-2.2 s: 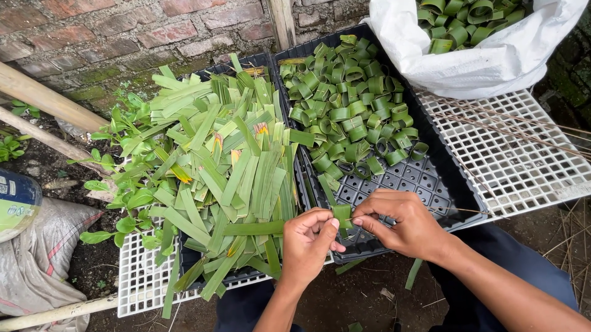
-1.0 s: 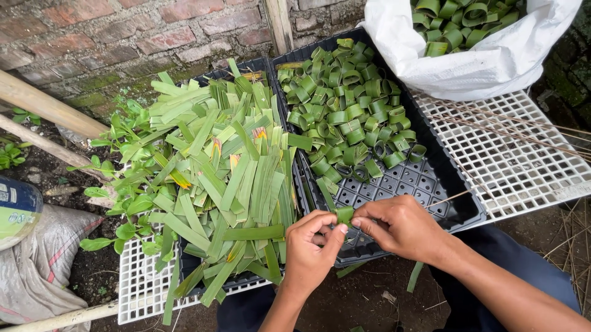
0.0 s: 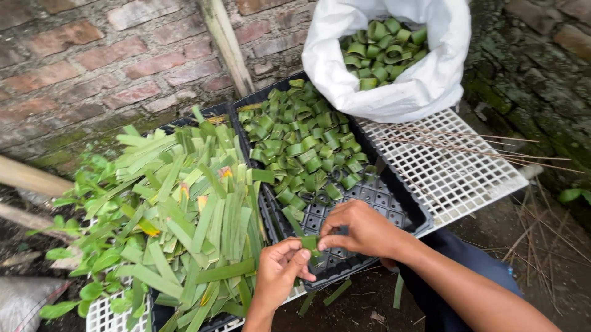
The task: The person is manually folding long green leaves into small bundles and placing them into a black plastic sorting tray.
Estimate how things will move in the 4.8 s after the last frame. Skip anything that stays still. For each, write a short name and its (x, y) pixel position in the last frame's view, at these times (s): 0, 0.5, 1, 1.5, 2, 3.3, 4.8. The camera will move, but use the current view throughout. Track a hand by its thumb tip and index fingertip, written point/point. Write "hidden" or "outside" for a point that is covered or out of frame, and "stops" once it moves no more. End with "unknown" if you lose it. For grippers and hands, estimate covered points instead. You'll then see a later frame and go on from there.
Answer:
green leaf strip loop: (309, 243) (304, 234) (299, 223) (289, 225) (298, 231) hidden hidden
green leaf strip: hidden hidden hidden hidden hidden (221, 218) (272, 234)
thin wooden stick: (383, 213) (384, 203) (384, 194) (381, 209) (382, 215) (382, 223) (382, 223)
left hand: (310, 253)/(315, 250) (303, 245)/(305, 248) (301, 236)/(302, 231) (290, 237)/(290, 235) (304, 241)/(304, 239) (226, 230)/(219, 223) (277, 238)/(274, 238)
right hand: (317, 251)/(321, 245) (314, 240)/(321, 240) (309, 224)/(327, 235) (306, 224)/(324, 233) (303, 236)/(309, 241) (324, 253)/(322, 241) (306, 261)/(287, 252)

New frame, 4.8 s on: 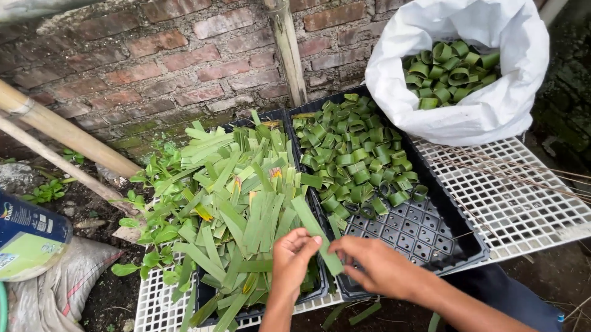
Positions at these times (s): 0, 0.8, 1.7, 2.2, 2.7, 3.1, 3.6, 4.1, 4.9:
green leaf strip: (317, 235) (327, 239) (342, 252) (341, 239) (341, 238) (340, 238) (340, 238) (335, 237) (318, 230)
left hand: (321, 240)/(318, 239) (326, 243)/(330, 235) (325, 241)/(336, 235) (335, 252)/(335, 245) (339, 249)/(341, 248) (339, 250)/(341, 247) (339, 251)/(341, 248) (334, 244)/(336, 248) (323, 237)/(327, 246)
right hand: (347, 267)/(330, 254) (335, 253)/(331, 252) (350, 245)/(339, 259) (347, 245)/(345, 255) (347, 246)/(339, 249) (348, 244)/(337, 242) (348, 244)/(345, 251) (340, 250)/(340, 247) (353, 260)/(349, 248)

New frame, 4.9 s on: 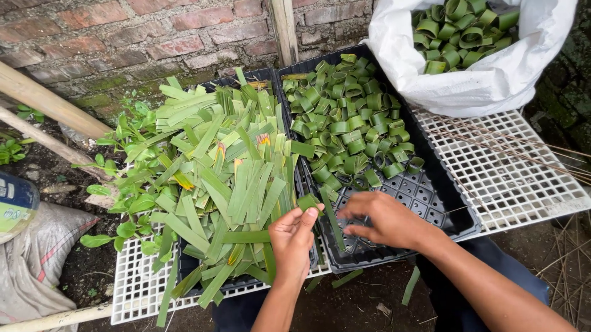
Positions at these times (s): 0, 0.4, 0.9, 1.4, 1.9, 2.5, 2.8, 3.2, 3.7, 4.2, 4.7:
green leaf strip: (308, 203) (310, 206) (321, 210) (323, 208) (322, 210) (329, 214) (324, 208) (327, 211) (334, 211) (335, 219) (337, 223)
thin wooden stick: (431, 216) (423, 208) (423, 227) (429, 221) (427, 224) (421, 226) (425, 220) (432, 210) (432, 212) (429, 206) (428, 205)
left hand: (313, 211)/(318, 219) (318, 215)/(323, 222) (328, 221)/(334, 221) (327, 219)/(332, 211) (328, 221)/(328, 207) (331, 222)/(340, 228) (326, 221)/(323, 204) (327, 223)/(323, 205) (330, 223)/(330, 215) (331, 226)/(334, 224) (332, 228)/(337, 232)
right hand: (343, 234)/(339, 222) (351, 234)/(355, 238) (340, 218)/(335, 213) (341, 219)/(340, 216) (340, 222)/(345, 223) (336, 223)/(345, 227) (336, 216)/(335, 213) (337, 222)/(335, 206) (337, 220)/(342, 222) (336, 229)/(343, 231) (339, 232)/(345, 233)

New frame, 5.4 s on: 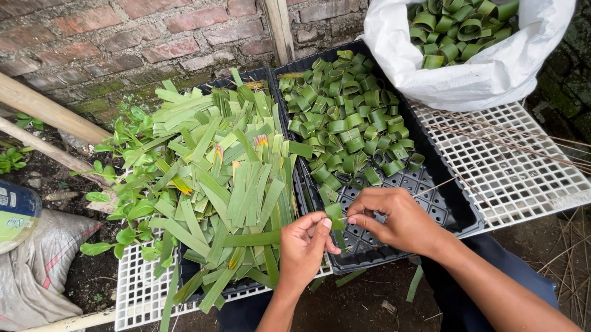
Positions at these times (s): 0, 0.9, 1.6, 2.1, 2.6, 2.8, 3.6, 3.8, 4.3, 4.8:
green leaf strip: (334, 215) (335, 215) (336, 224) (338, 219) (332, 211) (331, 213) (319, 206) (318, 205) (359, 222) hidden
thin wooden stick: (420, 194) (423, 198) (422, 198) (430, 209) (431, 212) (426, 213) (429, 212) (441, 227) hidden hidden
left hand: (329, 223)/(335, 217) (335, 224)/(336, 229) (334, 232)/(337, 237) (335, 228)/(341, 227) (333, 220)/(336, 220) (327, 214)/(328, 212) (319, 213)/(325, 219) (321, 217)/(322, 211) (317, 212)/(311, 196) (308, 213)/(308, 200)
right hand: (347, 222)/(347, 218) (345, 222)/(347, 220) (343, 232)/(343, 231) (347, 225)/(347, 225) (349, 214)/(348, 214) (344, 211)/(346, 213) (344, 216)/(344, 215) (341, 217)/(346, 206) (366, 224)/(377, 230) (363, 196)/(358, 190)

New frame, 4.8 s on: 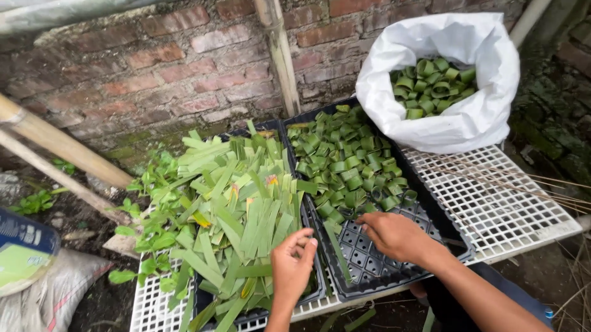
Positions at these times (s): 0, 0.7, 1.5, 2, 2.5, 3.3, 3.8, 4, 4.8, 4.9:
left hand: (314, 242)/(314, 230) (270, 236)/(257, 229) (258, 233)/(252, 225) (267, 233)/(256, 226) (240, 231)/(212, 215) (256, 229)/(258, 224) (262, 231)/(262, 229) (288, 238)/(281, 225) (277, 231)/(269, 228) (271, 235)/(272, 232)
right hand: (362, 227)/(358, 223) (355, 268)/(349, 247) (361, 277)/(352, 257) (362, 278)/(354, 259) (364, 282)/(357, 263) (363, 285)/(356, 266) (364, 287)/(354, 267) (364, 285)/(355, 266) (365, 288)/(356, 269) (366, 289)/(357, 271)

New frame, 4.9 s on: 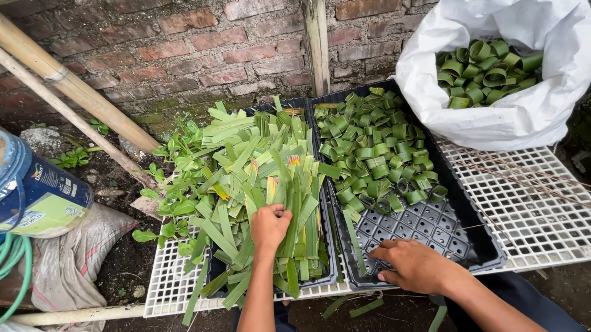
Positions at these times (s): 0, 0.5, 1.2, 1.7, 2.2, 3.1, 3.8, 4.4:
green leaf strip: (280, 192) (267, 191) (335, 232) (352, 241) (358, 243) (359, 230) (361, 232) (362, 234)
left hand: (288, 213)/(288, 210) (269, 198)/(268, 197) (334, 231)/(331, 223) (342, 238)/(353, 225) (344, 234)/(356, 229) (360, 245)/(361, 242) (357, 243)/(361, 244) (356, 246)/(359, 248)
right hand: (379, 279)/(371, 260) (377, 278)/(371, 259) (355, 258)/(343, 257) (350, 247)/(354, 255) (355, 247)/(356, 257) (364, 235)/(361, 247) (364, 242)/(356, 243) (364, 245)/(356, 234)

